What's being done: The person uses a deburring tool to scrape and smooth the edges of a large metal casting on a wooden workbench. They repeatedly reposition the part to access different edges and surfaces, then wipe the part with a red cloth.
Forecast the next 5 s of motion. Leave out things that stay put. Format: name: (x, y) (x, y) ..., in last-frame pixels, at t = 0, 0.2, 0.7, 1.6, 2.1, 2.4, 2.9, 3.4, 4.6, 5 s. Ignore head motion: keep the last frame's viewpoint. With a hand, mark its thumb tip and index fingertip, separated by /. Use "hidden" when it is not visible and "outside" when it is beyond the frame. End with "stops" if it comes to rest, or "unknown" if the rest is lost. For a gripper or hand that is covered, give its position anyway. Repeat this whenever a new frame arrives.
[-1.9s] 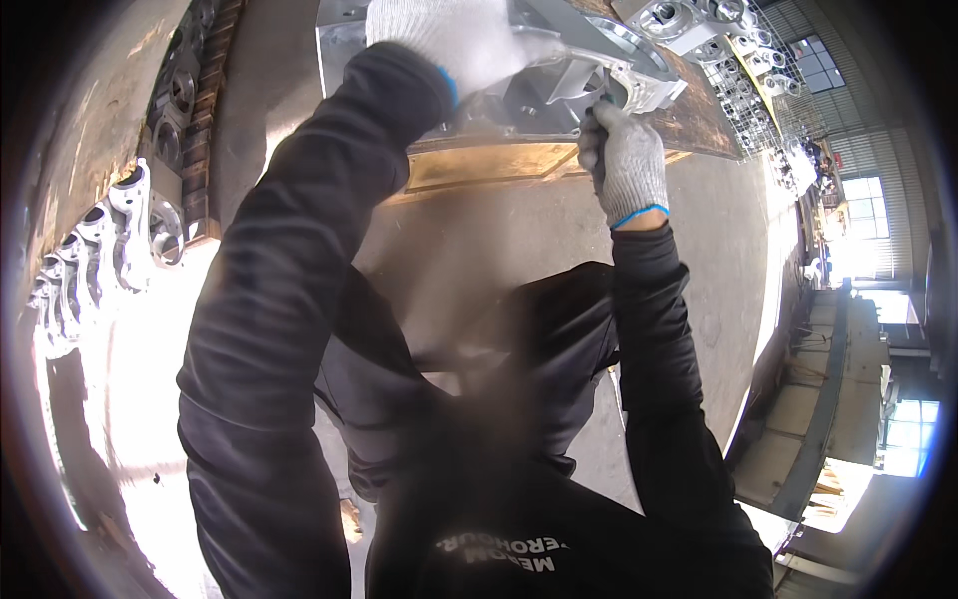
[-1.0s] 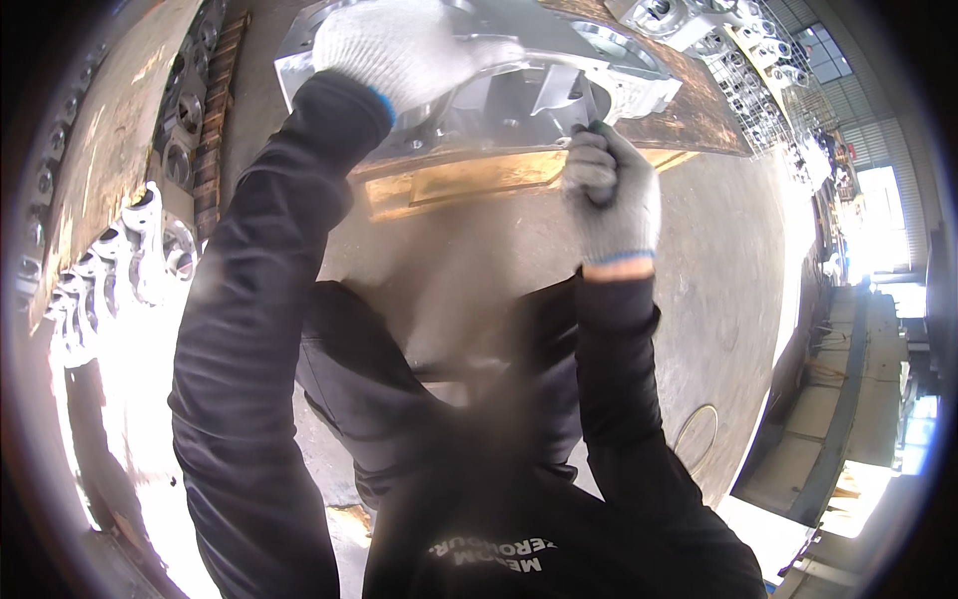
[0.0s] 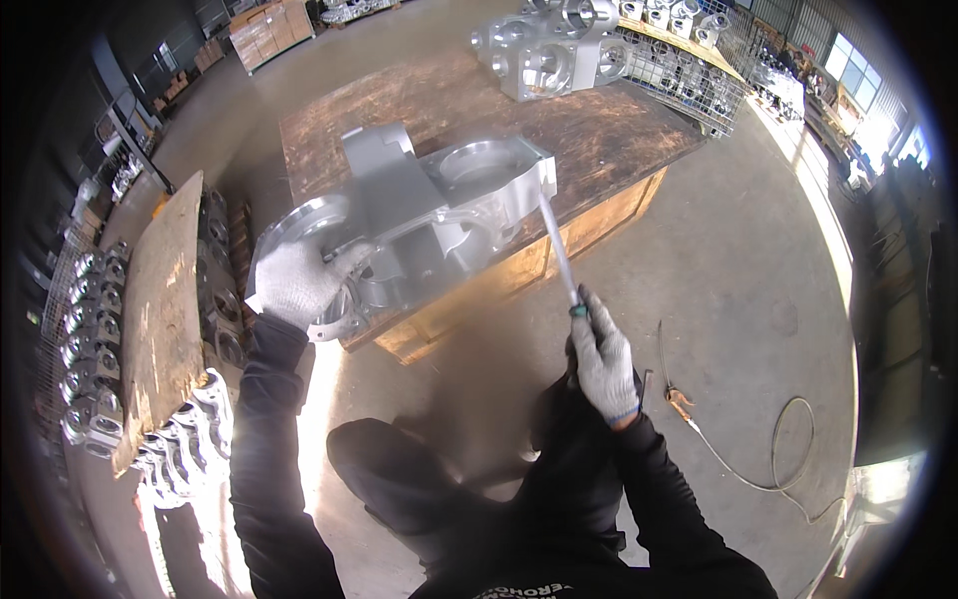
large silver metal casting: (412, 228) (409, 220) (410, 223) (407, 223) (385, 247) (383, 268) (375, 258) (398, 226) stops
metal file with green-black handle: (567, 277) (561, 250) (547, 249) (571, 270) (487, 268) (476, 261) (483, 257) (425, 335) (374, 287) (407, 298)
left hand: (367, 248)/(339, 213) (352, 250)/(338, 207) (353, 255)/(336, 221) (361, 248)/(338, 210) (377, 243)/(346, 205) (357, 239)/(342, 206) (364, 242)/(352, 220) (366, 251)/(345, 222) (356, 246)/(319, 250) (366, 248)/(330, 241)
right hand: (578, 325)/(579, 297) (577, 297)/(576, 268) (560, 299)/(561, 270) (573, 314)/(581, 278) (497, 274)/(483, 274) (478, 266)/(467, 245) (485, 267)/(479, 251) (444, 388)/(446, 338) (385, 308)/(376, 310) (400, 302)/(380, 291)

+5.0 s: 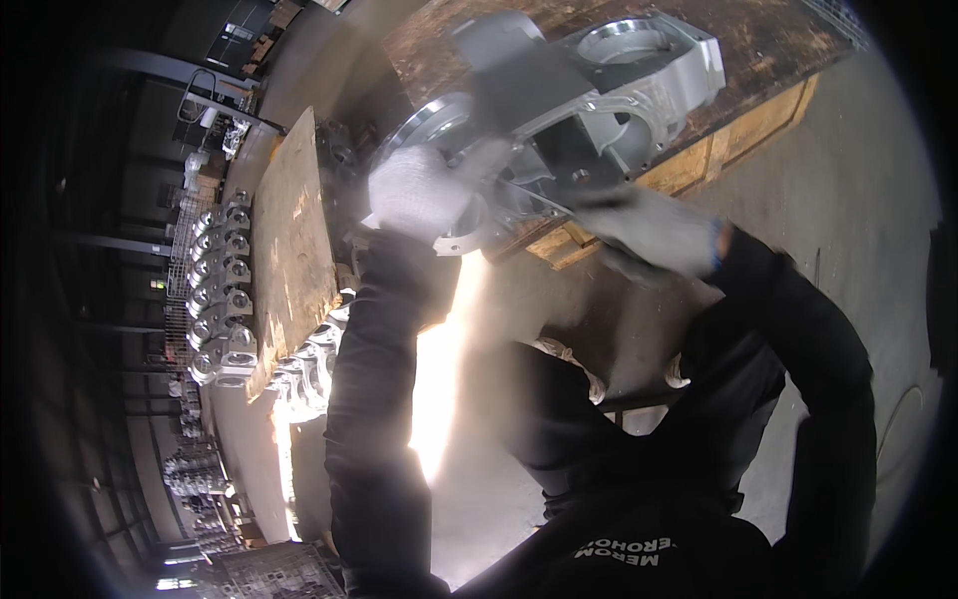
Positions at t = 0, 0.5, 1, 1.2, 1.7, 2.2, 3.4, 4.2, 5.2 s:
metal file with green-black handle: (557, 207) (538, 206) (544, 205) (562, 211) (537, 212) (544, 202) (550, 202) (530, 214) (557, 206)
left hand: (502, 150)/(457, 146) (503, 152)/(457, 134) (510, 144)/(465, 130) (505, 147)/(462, 117) (508, 149)/(468, 120) (501, 150)/(461, 152) (480, 151)/(446, 135) (449, 143)/(429, 159) (467, 150)/(435, 159)
right hand: (549, 212)/(524, 198) (562, 231)/(539, 211) (563, 229)/(540, 204) (564, 225)/(544, 204) (561, 238)/(537, 218) (569, 225)/(544, 203) (561, 218)/(526, 191) (530, 210)/(518, 227) (545, 199)/(530, 200)

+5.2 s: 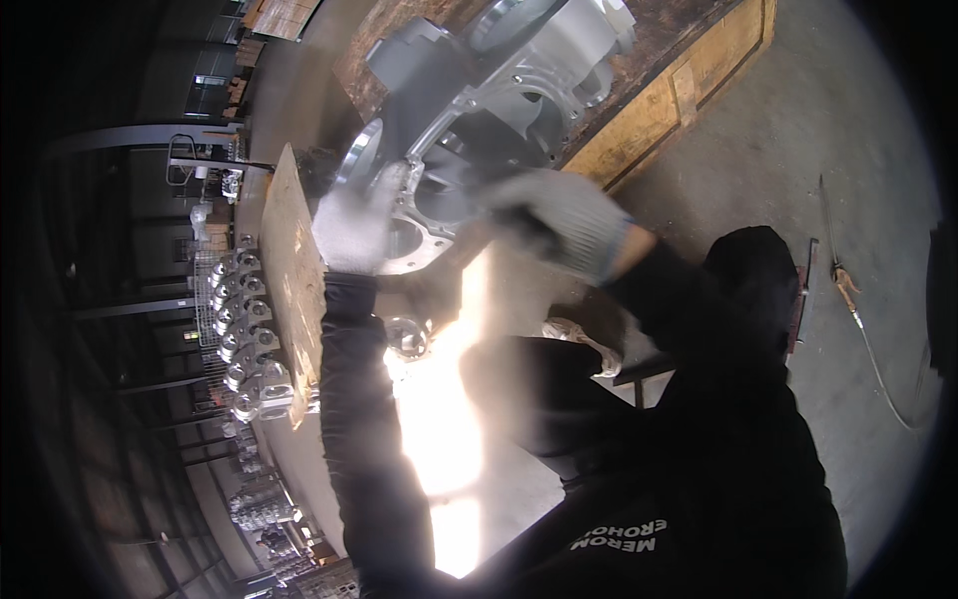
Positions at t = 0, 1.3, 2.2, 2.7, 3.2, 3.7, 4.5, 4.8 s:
metal file with green-black handle: (486, 207) (479, 205) (482, 203) (502, 201) (528, 195) (516, 225) (570, 172) (529, 175)
left hand: (396, 173)/(378, 185) (521, 254)/(508, 228) (484, 217)/(545, 228) (496, 220)/(538, 214) (507, 197)/(557, 194) (390, 206)/(383, 201) (358, 166)/(376, 176) (353, 171)/(365, 169)
right hand: (472, 203)/(459, 208) (496, 230)/(482, 218) (533, 219)/(516, 209) (538, 214)/(525, 213) (564, 193)/(551, 197) (547, 237)/(520, 227) (633, 169)/(602, 165) (576, 162)/(556, 170)

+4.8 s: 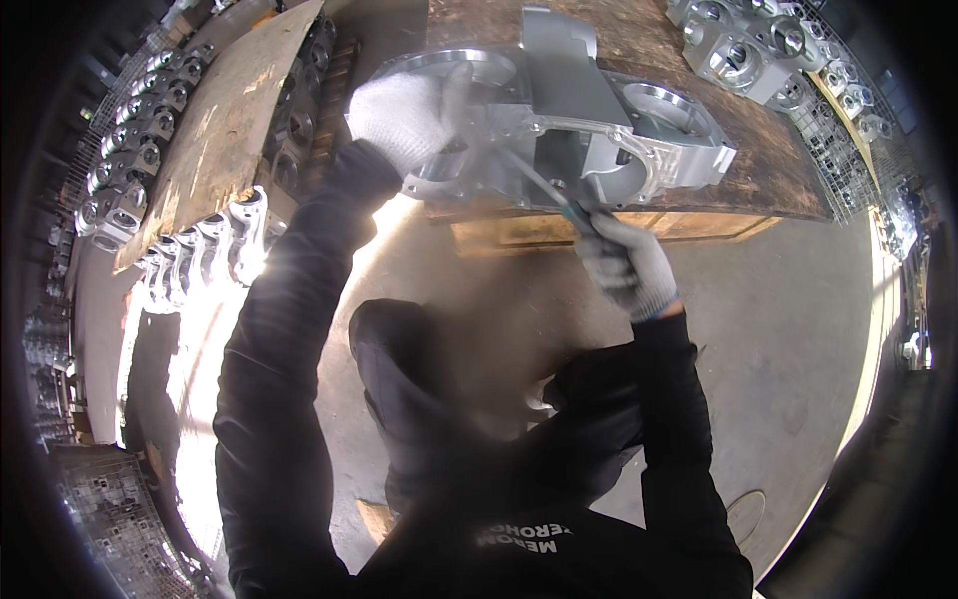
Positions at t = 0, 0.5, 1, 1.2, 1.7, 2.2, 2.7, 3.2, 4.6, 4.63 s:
metal file with green-black handle: (563, 202) (579, 202) (544, 198) (534, 206) (526, 201) (523, 196) (546, 217) (520, 189) (575, 290) (579, 288)
left hand: (474, 74)/(461, 80) (469, 69)/(452, 80) (471, 89)/(458, 84) (498, 191)/(493, 173) (536, 217)/(536, 232) (520, 210)/(527, 227) (486, 125)/(480, 99) (484, 119)/(475, 88) (496, 114)/(501, 67) (495, 114)/(498, 66)
right hand: (608, 223)/(583, 215) (610, 204)/(592, 192) (571, 214)/(555, 204) (557, 231)/(542, 220) (546, 220)/(530, 207) (545, 233)/(536, 214) (544, 227)/(543, 201) (533, 222)/(526, 213) (575, 338)/(581, 307) (587, 348)/(595, 313)

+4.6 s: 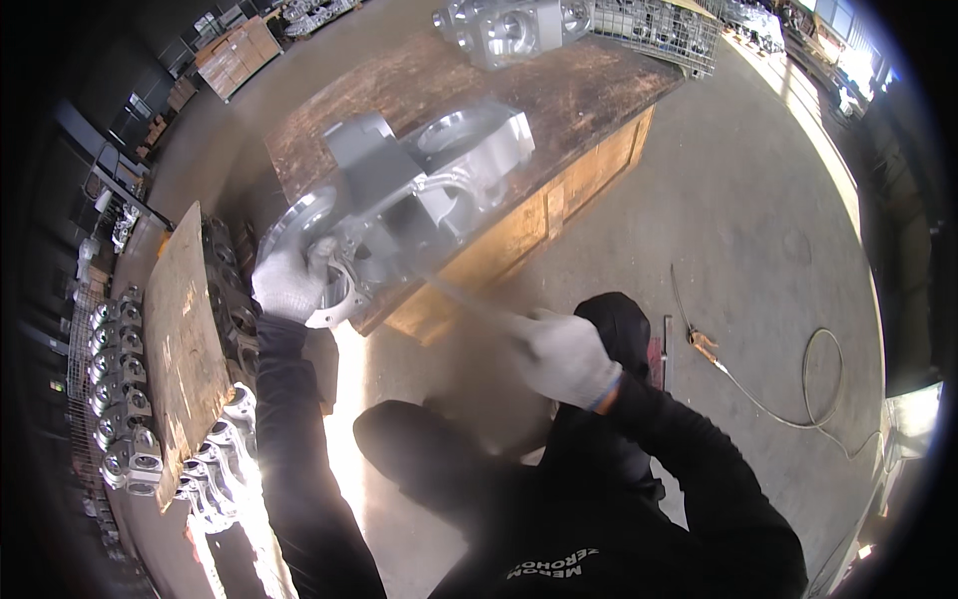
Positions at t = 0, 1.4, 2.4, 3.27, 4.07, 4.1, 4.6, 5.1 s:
large silver metal casting: (398, 201) (399, 204) (393, 207) (388, 204) (393, 205) (395, 206) (383, 206) (340, 214)
metal file with green-black handle: (479, 307) (523, 128) (522, 94) (556, 169) (376, 369) (372, 367) (665, 296) (642, 365)
left hand: (336, 235)/(322, 199) (363, 272)/(336, 274) (368, 266)/(340, 267) (355, 234)/(336, 238) (341, 232)/(337, 235) (346, 237)/(339, 239) (310, 258)/(290, 230) (253, 280)/(237, 261)
right hand: (519, 344)/(504, 316) (551, 136)/(532, 123) (520, 73)/(521, 64) (597, 236)/(570, 223) (395, 402)/(391, 387) (411, 403)/(405, 388) (654, 316)/(654, 321) (637, 394)/(649, 384)

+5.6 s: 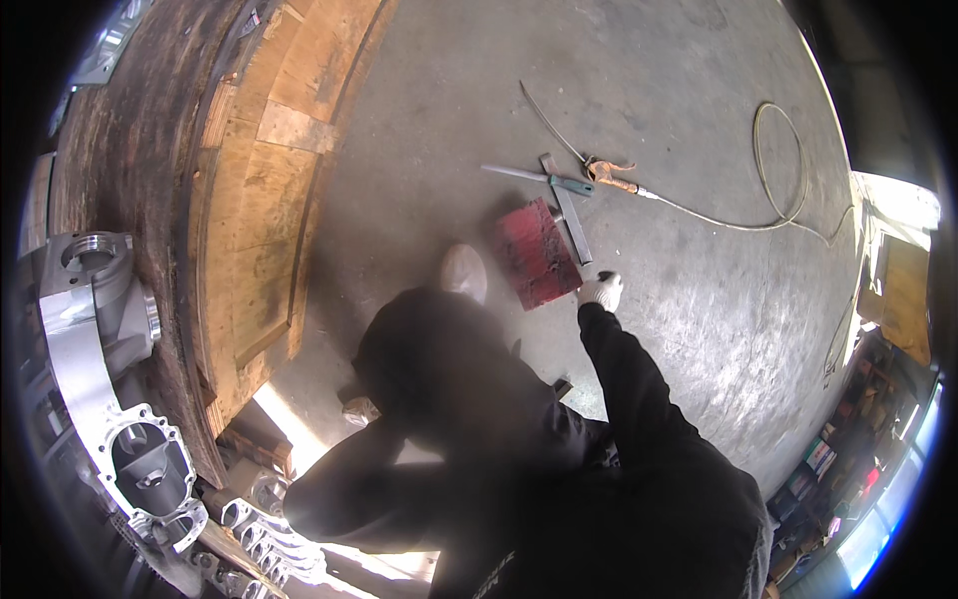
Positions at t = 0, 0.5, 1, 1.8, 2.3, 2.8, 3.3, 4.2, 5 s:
large silver metal casting: (112, 392) (117, 394) (120, 424) (121, 441) (119, 471) (129, 504) (136, 515) (125, 463) (116, 460)
blue and black deburring tool: hidden (558, 249) (579, 259) hidden (204, 390) (207, 423) (224, 442) (218, 438) (80, 413)
left hand: (155, 525)/(138, 514) (152, 521)/(128, 513) (160, 505)/(115, 488) (129, 509)/(119, 492) (133, 509)/(135, 488) (158, 525)/(148, 506) (165, 538)/(150, 515) (162, 517)/(148, 491) (156, 501)/(159, 496)
right hand: (593, 278)/(600, 272) (539, 275)/(557, 261) (573, 291)/(584, 264) unknown

